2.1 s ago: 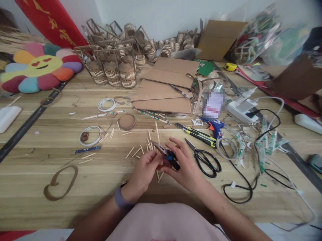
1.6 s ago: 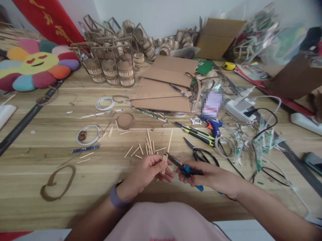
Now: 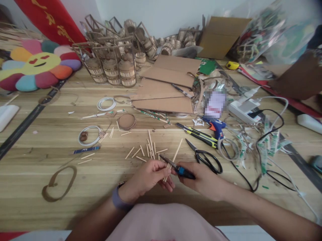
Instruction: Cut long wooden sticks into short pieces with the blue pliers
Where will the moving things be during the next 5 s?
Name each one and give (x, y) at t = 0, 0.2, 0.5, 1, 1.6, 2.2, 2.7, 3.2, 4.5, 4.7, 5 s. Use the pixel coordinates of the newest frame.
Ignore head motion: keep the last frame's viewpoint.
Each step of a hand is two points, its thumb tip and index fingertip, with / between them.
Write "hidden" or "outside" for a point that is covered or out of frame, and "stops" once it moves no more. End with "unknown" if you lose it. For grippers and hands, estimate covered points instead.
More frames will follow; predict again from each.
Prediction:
blue-handled pliers: (180, 171) (180, 169) (180, 168) (178, 161) (176, 154) (173, 151) (172, 159) (170, 161) (188, 171) (181, 169) (179, 168)
small bunch of wooden sticks: (168, 168) (168, 167) (168, 167) (166, 164) (166, 163) (163, 161) (163, 169) (163, 170) (165, 164) stops
left hand: (175, 168)/(175, 176) (173, 165)/(174, 174) (173, 166)/(174, 174) (170, 161)/(171, 171) (168, 164)/(164, 175) (164, 162)/(162, 172) (173, 161)/(169, 171) (172, 165)/(170, 173) (173, 163)/(170, 170) (174, 165)/(172, 175) (173, 166)/(171, 176)

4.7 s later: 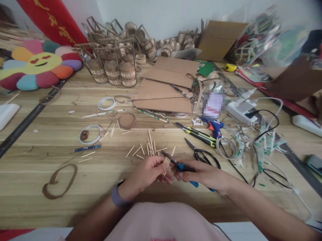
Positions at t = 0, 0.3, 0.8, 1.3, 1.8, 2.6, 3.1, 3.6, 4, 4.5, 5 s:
blue-handled pliers: (181, 167) (179, 166) (178, 166) (178, 165) (178, 165) (192, 147) (173, 155) (171, 161) (174, 152) (174, 152) (165, 155)
small bunch of wooden sticks: (166, 165) (166, 164) (166, 165) (165, 163) (164, 162) (163, 160) (163, 161) (164, 167) (161, 160) (156, 151) (138, 139)
left hand: (174, 162)/(172, 172) (173, 163)/(171, 173) (172, 163)/(171, 173) (170, 160)/(171, 168) (170, 159)/(171, 168) (167, 157)/(166, 167) (165, 162)/(165, 169) (171, 159)/(169, 168) (169, 155)/(168, 162) (162, 148)/(162, 154) (143, 136)/(144, 140)
right hand: (177, 176)/(174, 177) (176, 176)/(172, 176) (181, 177)/(175, 175) (176, 176)/(172, 174) (179, 178)/(172, 172) (184, 153)/(182, 149) (173, 158)/(171, 157) (173, 166)/(167, 160) (166, 163)/(168, 142) (166, 159)/(167, 143) (164, 161)/(161, 152)

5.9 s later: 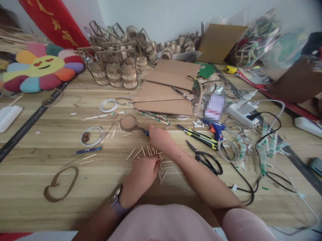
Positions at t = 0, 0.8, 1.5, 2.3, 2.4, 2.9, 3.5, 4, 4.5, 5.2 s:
blue-handled pliers: (147, 133) (146, 133) (173, 120) (169, 152) (171, 152) (165, 163) (181, 158) (178, 167) stops
long wooden stick: hidden hidden (166, 142) (154, 137) (144, 131) (151, 133) (152, 131) (170, 150) (171, 152) (172, 152)
left hand: (158, 160)/(158, 164) (160, 161)/(159, 166) (168, 158)/(170, 164) (160, 150)/(161, 156) (156, 147)/(157, 153) (161, 152)/(162, 159) (159, 150)/(160, 157) (170, 164)/(170, 172) (170, 166)/(172, 176) (170, 166)/(173, 177)
right hand: (153, 138)/(151, 132) (153, 139)/(149, 134) (166, 124)/(166, 119) (159, 162)/(164, 145) (161, 161)/(165, 151) (165, 164)/(158, 163) (187, 175)/(172, 154) (191, 187)/(170, 172) (187, 186)/(168, 170) (188, 185)/(173, 178)

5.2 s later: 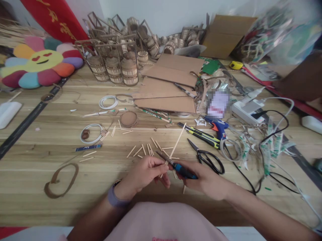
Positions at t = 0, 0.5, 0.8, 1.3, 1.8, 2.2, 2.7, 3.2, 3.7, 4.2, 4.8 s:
blue-handled pliers: (177, 167) (177, 166) (177, 166) (180, 159) (174, 152) (172, 153) (180, 155) (176, 160) (175, 159) (167, 159) (190, 166)
long wooden stick: (173, 151) (172, 149) (173, 149) (162, 133) (178, 147) (180, 149) (180, 151) (175, 155) (170, 150) (166, 144) (167, 147)
left hand: (171, 165)/(174, 176) (171, 161)/(172, 172) (171, 161)/(171, 172) (162, 151)/(163, 159) (163, 161)/(163, 168) (160, 160)/(159, 165) (167, 164)/(165, 173) (167, 158)/(168, 166) (170, 158)/(169, 169) (168, 159)/(169, 161) (168, 155)/(168, 163)
right hand: (189, 184)/(174, 177) (186, 184)/(171, 171) (186, 184)/(174, 174) (182, 172)/(174, 164) (170, 155)/(170, 152) (171, 156)/(171, 154) (174, 157)/(177, 160) (173, 164)/(163, 146) (171, 161)/(163, 146) (162, 167)/(162, 147) (187, 175)/(181, 170)

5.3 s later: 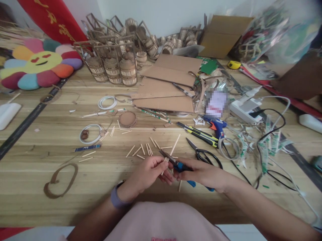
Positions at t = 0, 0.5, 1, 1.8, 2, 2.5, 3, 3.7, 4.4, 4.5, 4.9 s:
blue-handled pliers: (179, 167) (178, 166) (179, 168) (177, 166) (177, 166) (180, 161) (174, 150) (171, 153) (174, 157) stops
long wooden stick: (172, 154) (172, 155) (173, 156) (171, 155) (171, 156) (167, 144) (171, 152) (165, 156) (165, 163) (165, 164) (164, 166)
left hand: (172, 161)/(172, 171) (173, 162)/(173, 172) (174, 163)/(172, 174) (170, 159)/(169, 170) (170, 159)/(170, 170) (162, 152)/(164, 162) (162, 159)/(163, 165) (161, 159)/(161, 165) (168, 156)/(166, 164) (169, 157)/(167, 165) (172, 162)/(168, 170)
right hand: (177, 178)/(169, 177) (176, 178)/(173, 178) (178, 175)/(174, 176) (175, 177)/(169, 173) (178, 175)/(171, 173) (176, 167)/(176, 168) (170, 153)/(170, 148) (168, 154)/(171, 154) (170, 161)/(163, 153) (170, 161)/(162, 151) (169, 162)/(160, 150)

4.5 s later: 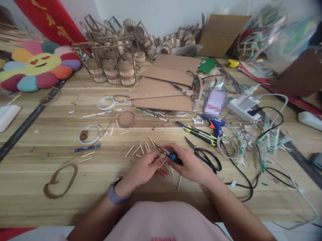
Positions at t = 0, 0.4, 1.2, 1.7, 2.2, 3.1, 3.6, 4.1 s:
blue-handled pliers: (172, 157) (171, 158) (166, 157) (186, 165) (176, 163) stops
long wooden stick: (164, 163) (163, 165) (161, 151) (163, 155) (165, 160) stops
left hand: (168, 156)/(166, 164) (170, 161)/(166, 170) (164, 156)/(164, 160) (165, 156)/(167, 161) (170, 159)/(169, 171) stops
right hand: (169, 160)/(161, 150) (167, 161)/(159, 149) (158, 167)/(160, 145) (182, 171)/(176, 170) (170, 171)/(170, 179) (171, 172)/(170, 174) (172, 173)/(170, 171) (171, 171)/(170, 170)

